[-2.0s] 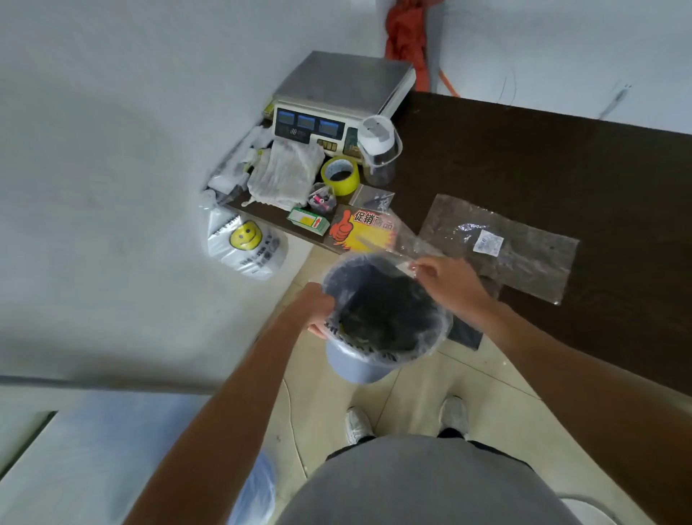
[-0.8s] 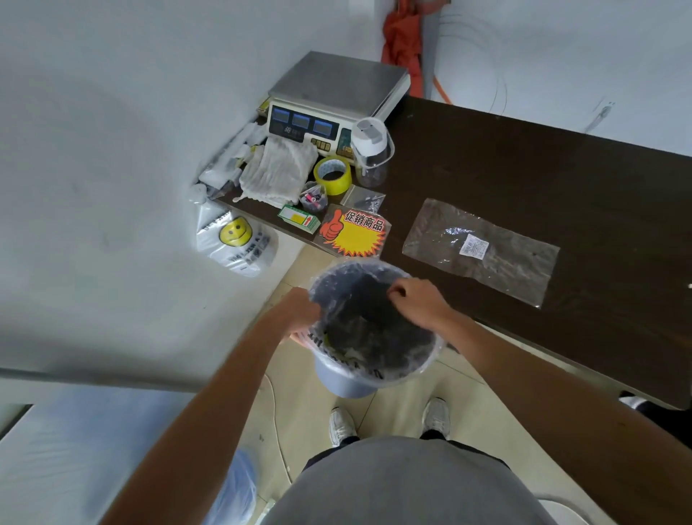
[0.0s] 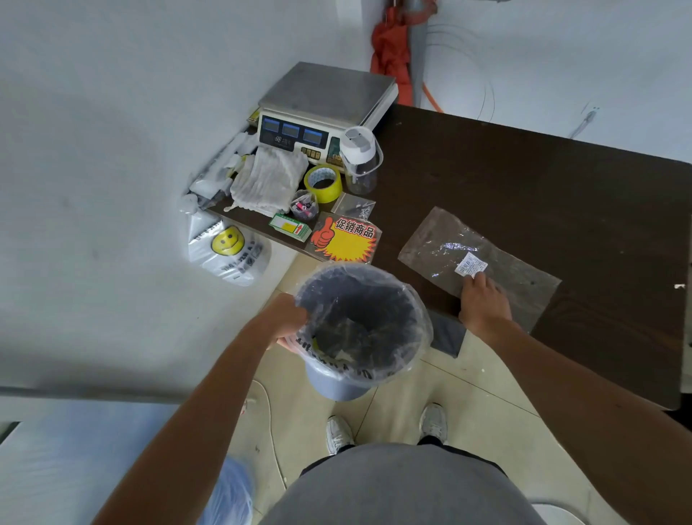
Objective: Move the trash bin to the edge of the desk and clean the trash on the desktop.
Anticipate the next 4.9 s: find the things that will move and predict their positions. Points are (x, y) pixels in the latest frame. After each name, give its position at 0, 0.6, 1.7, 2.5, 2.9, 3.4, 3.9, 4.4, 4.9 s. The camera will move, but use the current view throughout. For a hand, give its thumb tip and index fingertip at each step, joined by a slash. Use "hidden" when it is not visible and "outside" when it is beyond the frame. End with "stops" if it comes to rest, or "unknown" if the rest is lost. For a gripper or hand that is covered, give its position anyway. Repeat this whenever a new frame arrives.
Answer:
blue trash bin with plastic liner: (359, 327) (361, 326) (391, 328) (293, 344) (261, 349) (251, 346) (259, 342) (256, 342) (253, 340)
clear plastic bag with white label: (478, 268) (480, 279) (375, 326) hidden hidden hidden hidden hidden hidden
left hand: (300, 314)/(303, 317) (304, 312)/(306, 316) (326, 319)/(329, 313) (243, 360)/(243, 369) (225, 389)/(229, 388) (214, 371)/(212, 374) (239, 362)/(240, 364) (243, 361)/(236, 360) (243, 355)/(233, 356)
right hand: (465, 307)/(467, 285) (470, 305)/(470, 288) (338, 363)/(346, 353) (328, 316)/(324, 295) (309, 319)/(312, 306) (280, 317)/(284, 313) (274, 320)/(276, 318) (268, 325)/(276, 321) (262, 322)/(273, 319)

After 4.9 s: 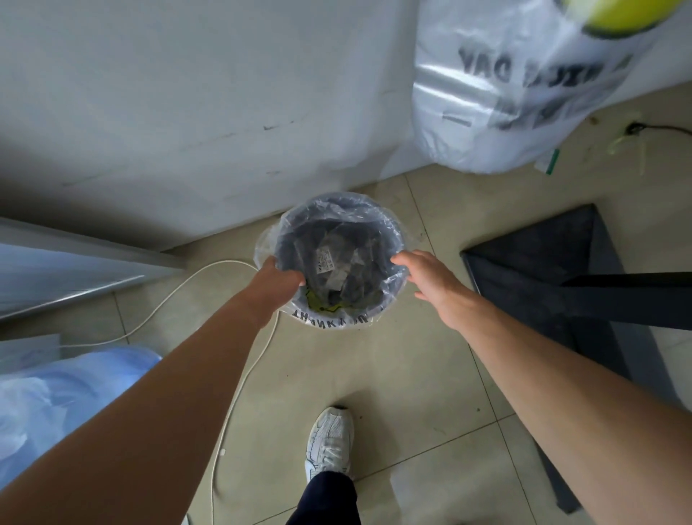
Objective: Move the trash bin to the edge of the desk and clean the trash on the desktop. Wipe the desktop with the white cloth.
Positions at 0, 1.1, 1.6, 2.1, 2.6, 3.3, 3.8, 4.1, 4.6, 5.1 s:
blue trash bin with plastic liner: (338, 261) (426, 286) stops

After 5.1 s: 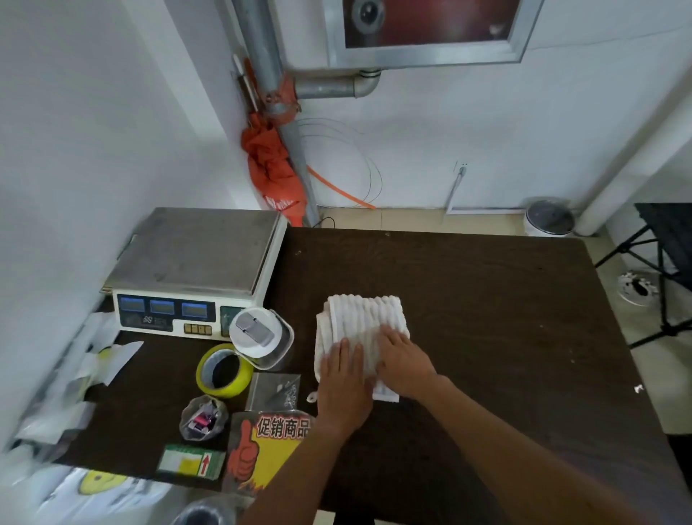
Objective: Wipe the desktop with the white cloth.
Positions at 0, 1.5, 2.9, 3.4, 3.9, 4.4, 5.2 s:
white ribbed cloth: (362, 341) (387, 277) (544, 308) (502, 321) (400, 318) (345, 325) (406, 334)
left hand: (370, 394)/(356, 359) (410, 308)/(387, 270) (546, 346)/(542, 306) (496, 369)/(493, 327) (401, 365)/(388, 327) (349, 372)/(331, 335) (427, 387)/(408, 340)
right hand: (378, 361)/(379, 329) (398, 280)/(403, 262) (553, 325)/(567, 307) (501, 346)/(518, 330) (398, 343)/(412, 323) (335, 350)/(330, 315) (411, 355)/(412, 324)

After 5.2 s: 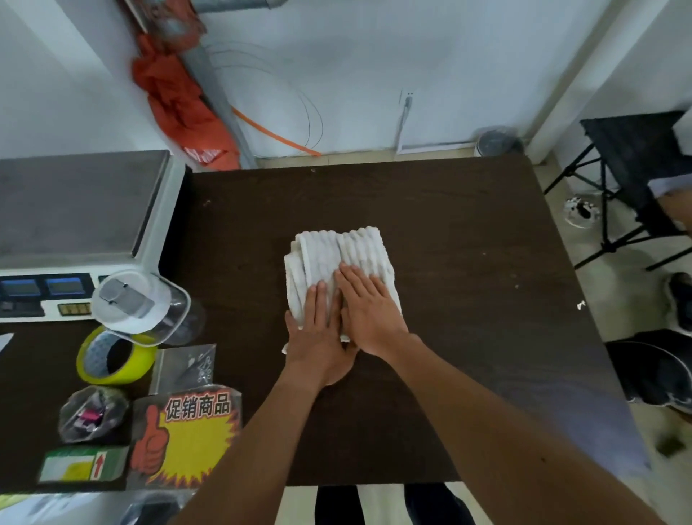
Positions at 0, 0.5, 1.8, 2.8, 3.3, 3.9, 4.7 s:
white ribbed cloth: (342, 281) (433, 269) (511, 339) (335, 360) (299, 364) (379, 349) (531, 332)
left hand: (361, 336)/(336, 287) (449, 327)/(427, 275) (505, 408)/(507, 346) (351, 427)/(325, 370) (325, 427)/(290, 376) (415, 414)/(375, 358) (559, 411)/(522, 344)
right hand: (340, 304)/(340, 268) (430, 291)/(429, 259) (496, 375)/(509, 338) (329, 387)/(329, 344) (294, 385)/(292, 350) (389, 372)/(380, 338) (544, 367)/(533, 329)

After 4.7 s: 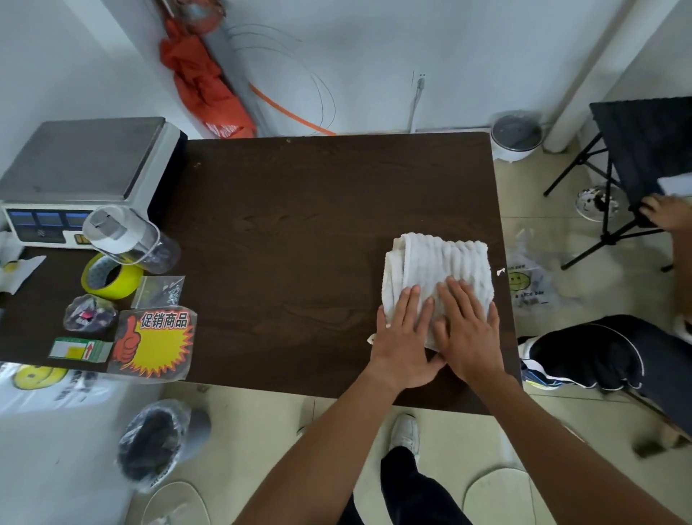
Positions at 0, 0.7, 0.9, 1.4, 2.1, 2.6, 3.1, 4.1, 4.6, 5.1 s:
white ribbed cloth: (438, 287) (442, 329) (417, 326) (296, 304) (221, 329) (321, 336) (417, 324) (409, 186) (338, 152) (327, 176)
left hand: (448, 354)/(429, 297) (435, 414)/(426, 351) (408, 406)/(402, 348) (311, 372)/(295, 324) (266, 409)/(238, 361) (347, 438)/(321, 372) (431, 412)/(409, 354) (403, 237)/(399, 207) (337, 194)/(335, 170) (338, 230)/(324, 197)
right hand: (440, 316)/(444, 286) (439, 367)/(450, 337) (413, 365)/(424, 335) (296, 331)/(310, 299) (237, 356)/(241, 322) (326, 374)/(332, 338) (418, 364)/(425, 329) (403, 213)/(417, 188) (339, 179)/(349, 154) (329, 206)/(339, 179)

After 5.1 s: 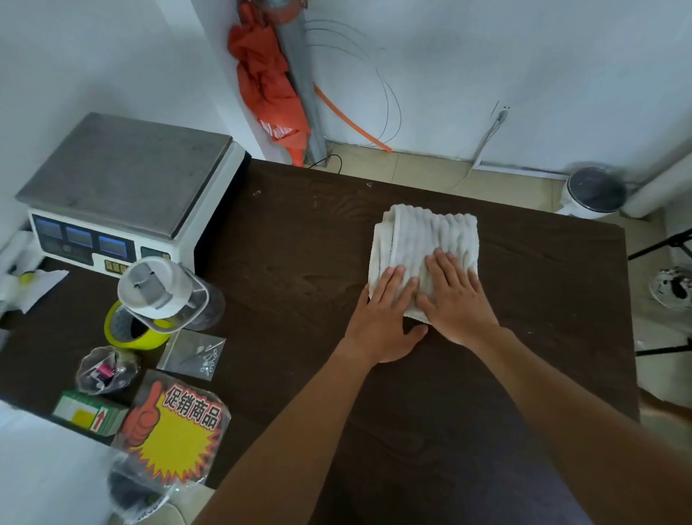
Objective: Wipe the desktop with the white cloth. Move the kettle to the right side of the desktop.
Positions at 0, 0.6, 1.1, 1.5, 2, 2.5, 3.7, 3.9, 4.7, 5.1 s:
white ribbed cloth: (424, 255) (398, 386) (341, 465) (309, 426) (298, 282) (303, 206) (311, 214) stops
clear kettle with white lid: (168, 293) (168, 293) (168, 293) (168, 293) (168, 293) (168, 293) (168, 293) (168, 293) (165, 294) (186, 288)
left hand: (424, 325)/(411, 275) (411, 491)/(389, 416) outside/(335, 500) outside/(301, 458) (321, 367)/(291, 303) (315, 287)/(290, 220) (149, 248)/(119, 198) (125, 289)/(79, 232) (149, 317)/(125, 282) (166, 315)/(147, 271)
right hand: (417, 291)/(432, 255) (390, 435)/(407, 380) (337, 521)/(347, 455) (303, 468)/(311, 411) (294, 310)/(305, 273) (298, 232)/(311, 204) (197, 217)/(188, 178) (152, 244)/(142, 209) (142, 325)/(148, 261) (162, 319)/(178, 264)

